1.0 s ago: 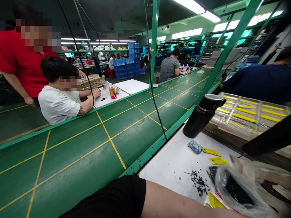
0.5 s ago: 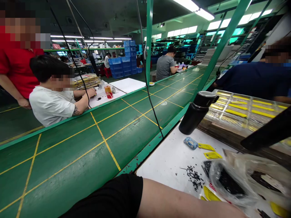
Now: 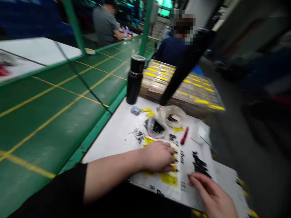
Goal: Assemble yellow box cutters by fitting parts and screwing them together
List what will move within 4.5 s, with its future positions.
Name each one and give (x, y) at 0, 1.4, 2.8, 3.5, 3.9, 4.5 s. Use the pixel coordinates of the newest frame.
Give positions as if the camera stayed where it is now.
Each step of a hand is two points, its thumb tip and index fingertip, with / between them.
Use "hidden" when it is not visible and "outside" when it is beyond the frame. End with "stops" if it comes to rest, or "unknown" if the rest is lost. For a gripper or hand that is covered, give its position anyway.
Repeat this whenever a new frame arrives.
small black plastic slider: (189, 176) (179, 183) stops
small black plastic slider: hidden hidden (198, 158) (177, 160) (168, 147) (158, 145)
left hand: (175, 171)/(168, 164) (171, 180)/(166, 179) (165, 145)/(160, 145) (157, 144)/(153, 144) (155, 140)/(155, 140) (154, 144)/(153, 142)
right hand: (194, 180)/(192, 177) (183, 186)/(181, 184) (200, 161)/(199, 160) (180, 165)/(180, 161) (170, 149)/(167, 148) (162, 145)/(160, 144)

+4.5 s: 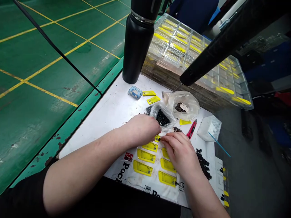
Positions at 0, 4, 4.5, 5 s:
left hand: (153, 138)/(152, 136) (154, 164)/(149, 155) (151, 162)/(150, 161) (151, 162)/(151, 161)

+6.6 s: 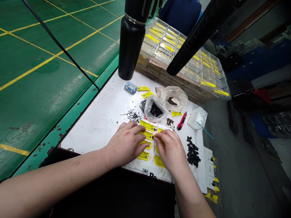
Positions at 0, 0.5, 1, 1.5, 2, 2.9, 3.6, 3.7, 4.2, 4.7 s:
small black plastic slider: hidden hidden hidden hidden (195, 145) (169, 150) (157, 145) (156, 145) (152, 147) (151, 147)
left hand: (148, 144)/(145, 140) (148, 144)/(145, 140) (146, 143)/(145, 139) (146, 140)/(145, 137) (145, 140)/(145, 137) (145, 139)/(145, 138) (147, 142)/(142, 144) (147, 143)/(142, 145) (147, 149)/(138, 150) (146, 148)/(139, 149)
right hand: (156, 137)/(154, 137) (155, 138)/(154, 142) (191, 148)/(188, 146) (190, 145)/(186, 144) (197, 144)/(194, 143) (171, 154)/(172, 149) (160, 148)/(158, 147) (160, 148)/(157, 147) (157, 150)/(151, 148) (156, 149)/(150, 148)

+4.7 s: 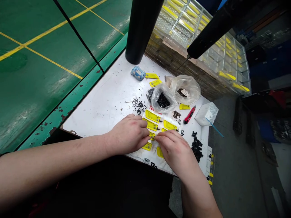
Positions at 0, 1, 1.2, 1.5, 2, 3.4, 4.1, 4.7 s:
small black plastic slider: hidden hidden hidden hidden (188, 138) (152, 148) stops
left hand: (150, 138)/(142, 139) (150, 136)/(146, 139) (151, 136)/(147, 139) (150, 137)/(145, 140) (151, 137)/(146, 139) (151, 151)/(141, 149) (151, 153)/(140, 149) (157, 130)/(148, 134)
right hand: (160, 140)/(154, 139) (193, 138)/(191, 135) (195, 138)/(192, 134) (194, 138)/(191, 136) (190, 141)/(191, 138) (156, 150)/(153, 148) (155, 149)/(153, 151) (189, 130)/(185, 131)

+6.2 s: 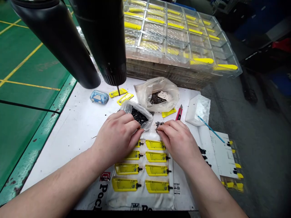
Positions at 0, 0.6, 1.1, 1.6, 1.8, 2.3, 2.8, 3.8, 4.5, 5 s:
tiny metal spring clip: hidden (156, 129) (157, 144) (159, 139) (156, 140) (152, 141) (137, 144) stops
left hand: (143, 129)/(137, 131) (145, 131)/(141, 133) (158, 144)/(156, 149) (160, 140)/(150, 146) (159, 140)/(151, 147) (146, 137)/(138, 146) (127, 144)/(124, 148) (128, 144)/(125, 147) stops
right hand: (159, 131)/(157, 130) (160, 131)/(157, 130) (164, 147)/(159, 145) (167, 145)/(162, 138) (161, 146)/(158, 140) (155, 146)/(152, 142) (140, 146)/(138, 144) stops

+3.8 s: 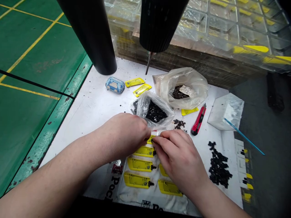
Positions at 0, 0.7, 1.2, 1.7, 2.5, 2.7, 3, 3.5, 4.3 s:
tiny metal spring clip: (152, 140) (152, 140) (152, 140) (152, 140) (159, 139) (160, 139) (159, 139) (158, 140) (156, 140)
left hand: (143, 139)/(138, 142) (142, 138)/(139, 141) (144, 138)/(138, 141) (144, 138)/(138, 141) (145, 141)/(147, 145) (145, 141)/(148, 145) (146, 141)/(149, 144) (146, 140)/(150, 143) (147, 141)/(146, 144)
right hand: (157, 144)/(153, 140) (157, 143)/(153, 140) (157, 143)/(153, 140) (157, 144)/(153, 140) (164, 141)/(160, 139) (165, 142)/(160, 140) (164, 142)/(160, 140) (162, 143)/(158, 141) (160, 145)/(155, 143)

